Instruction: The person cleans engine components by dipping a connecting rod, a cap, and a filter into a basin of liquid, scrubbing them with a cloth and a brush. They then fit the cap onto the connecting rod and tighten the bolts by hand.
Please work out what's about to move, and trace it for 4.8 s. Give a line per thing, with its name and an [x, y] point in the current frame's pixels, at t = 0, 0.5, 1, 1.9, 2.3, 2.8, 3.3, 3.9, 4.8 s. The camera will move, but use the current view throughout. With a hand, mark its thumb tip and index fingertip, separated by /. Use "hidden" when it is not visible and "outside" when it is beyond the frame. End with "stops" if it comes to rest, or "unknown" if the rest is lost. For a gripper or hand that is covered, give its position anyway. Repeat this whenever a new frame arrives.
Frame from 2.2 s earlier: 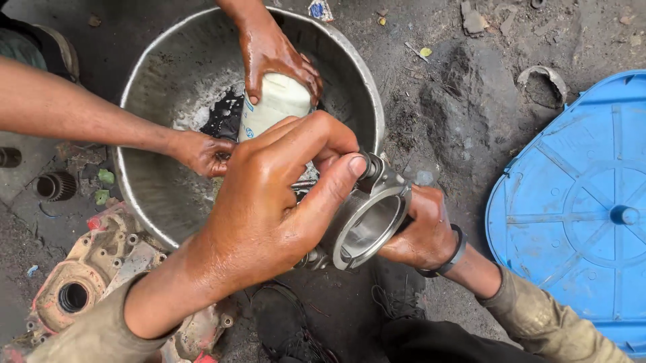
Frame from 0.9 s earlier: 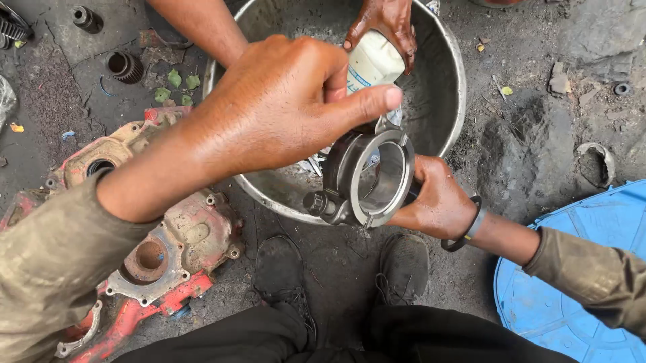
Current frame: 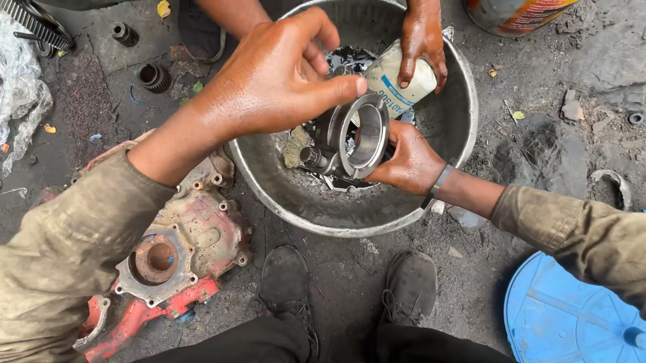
steel connecting rod with bolted cap: [358, 139] [362, 142] [347, 156] [351, 156] [352, 154] [353, 161] [357, 153] [361, 162] [366, 163]
left hand: [352, 80]/[329, 61] [364, 79]/[332, 93] [339, 111]/[347, 71] [346, 96]/[320, 111] [337, 111]/[307, 118] [345, 108]/[317, 104] [350, 98]/[315, 112] [350, 114]/[331, 104] [346, 121]/[334, 111]
right hand: [355, 177]/[353, 145] [359, 180]/[358, 146] [353, 193]/[351, 158] [353, 195]/[350, 156] [358, 197]/[353, 165] [361, 199]/[358, 170] [366, 194]/[362, 165] [369, 200]/[365, 172] [375, 205]/[368, 178]

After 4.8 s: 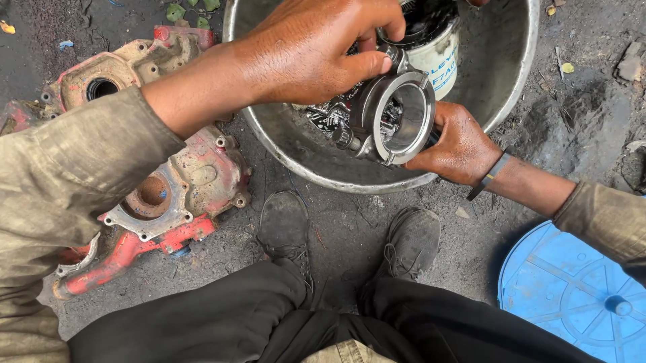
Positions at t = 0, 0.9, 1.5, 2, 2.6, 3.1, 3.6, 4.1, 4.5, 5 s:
steel connecting rod with bolted cap: [396, 117] [393, 129] [392, 123] [393, 135] [395, 131] [411, 120] [420, 111] [416, 110] stops
left hand: [394, 59]/[377, 44] [397, 67]/[366, 63] [389, 63]/[362, 65] [395, 81]/[364, 76] [399, 73]/[356, 79] [379, 122]/[335, 148] [384, 116]/[339, 121] [380, 121]/[334, 133] [383, 110]/[330, 127] [382, 117]/[332, 125]
right hand: [399, 166]/[396, 134] [397, 173]/[393, 136] [397, 170]/[396, 138] [396, 173]/[394, 134] [397, 169]/[398, 133] [412, 165]/[412, 127] [420, 160]/[416, 125] [419, 160]/[418, 128] [416, 160]/[415, 129] [415, 157]/[413, 128]

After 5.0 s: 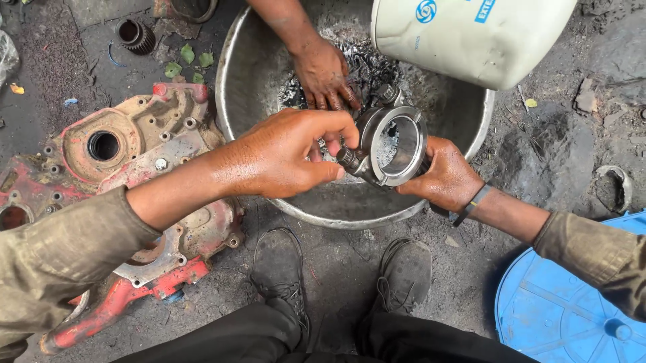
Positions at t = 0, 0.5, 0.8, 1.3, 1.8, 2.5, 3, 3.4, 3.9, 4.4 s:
left hand: [358, 162]/[315, 169] [360, 168]/[322, 168] [354, 184]/[337, 163] [360, 161]/[324, 156] [346, 134]/[322, 144] [349, 117]/[327, 126] [349, 114]/[328, 122] [338, 121]/[339, 120] [345, 140]/[345, 138] [362, 111]/[329, 146]
right hand: [397, 191]/[393, 164] [394, 194]/[390, 166] [394, 195]/[391, 166] [394, 189]/[392, 163] [390, 180]/[390, 158] [387, 178]/[389, 156] [389, 175]/[389, 151] stops

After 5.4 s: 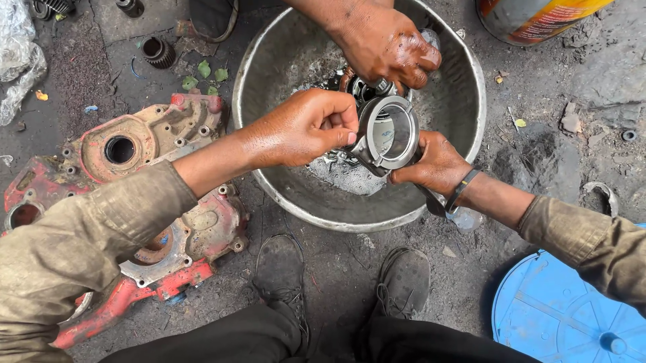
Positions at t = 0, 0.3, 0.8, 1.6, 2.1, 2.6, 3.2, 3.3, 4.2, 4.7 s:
steel connecting rod with bolted cap: [392, 144] [393, 141] [394, 144] [390, 147] [391, 151] [391, 152] [388, 155] [388, 155] [387, 162] [390, 162]
left hand: [355, 139]/[346, 137] [352, 121]/[330, 134] [352, 136]/[343, 134] [352, 132]/[329, 146] [353, 144]/[338, 142] [354, 149]/[343, 149] [343, 160]/[338, 148] [346, 155]/[336, 150] [349, 160]/[336, 154] [356, 150]/[334, 169]
right hand: [392, 181]/[389, 159] [392, 177]/[391, 154] [394, 182]/[393, 160] [392, 183]/[392, 161] [394, 187]/[393, 163] [395, 188]/[395, 163] [393, 191]/[395, 165] [393, 190]/[394, 164] [394, 196]/[388, 173] [395, 197]/[388, 178]

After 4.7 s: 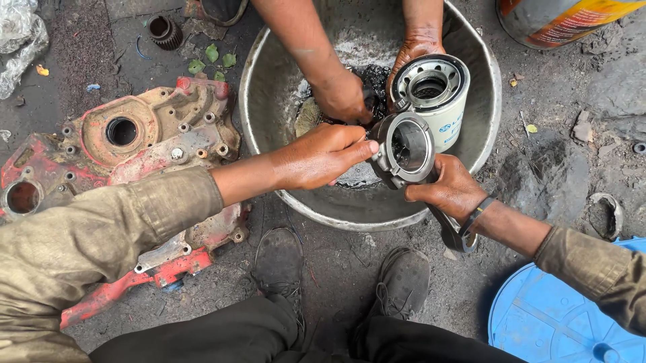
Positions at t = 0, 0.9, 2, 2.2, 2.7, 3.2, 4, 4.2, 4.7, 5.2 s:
steel connecting rod with bolted cap: [410, 161] [580, 286] [566, 300] stops
dark oily connecting rod: hidden hidden hidden hidden hidden outside outside outside [63, 89] [305, 125]
left hand: [377, 146]/[351, 165] [361, 168]/[349, 160] [268, 124]/[281, 117] [217, 104]/[222, 96] [162, 35]/[165, 36] outside outside outside [11, 54]/outside [241, 108]/[232, 42]
right hand: [407, 196]/[401, 176] [545, 308]/[549, 291] [460, 191]/[464, 190] [399, 189]/[391, 179] [317, 107]/[332, 65] [328, 121]/[342, 89] [328, 122]/[337, 89] [330, 126]/[343, 99] [274, 124]/[268, 71] [366, 173]/[369, 157]

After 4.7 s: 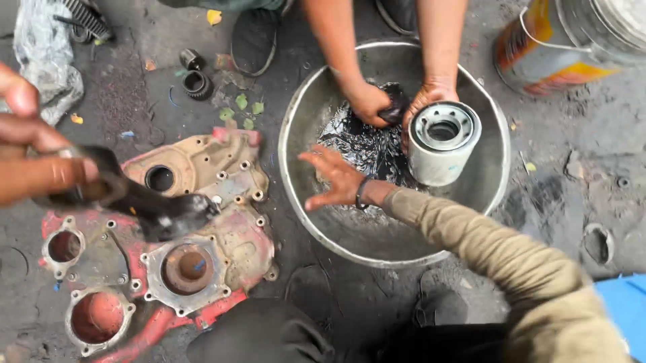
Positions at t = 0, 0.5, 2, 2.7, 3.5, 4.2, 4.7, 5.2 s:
dark oily connecting rod: [136, 202] [388, 258] [406, 195] [415, 210] [413, 209] [414, 207] [409, 204] [408, 207]
left hand: [90, 169]/[47, 119] [329, 242]/[324, 182] [391, 208]/[393, 176] [395, 221]/[405, 184] stops
right hand: [308, 204]/[304, 155] [410, 268]/[412, 251] [419, 180]/[439, 177] [433, 197]/[443, 193] [432, 198]/[441, 191] [439, 200]/[426, 186] [433, 203]/[434, 183] [433, 198]/[436, 192]

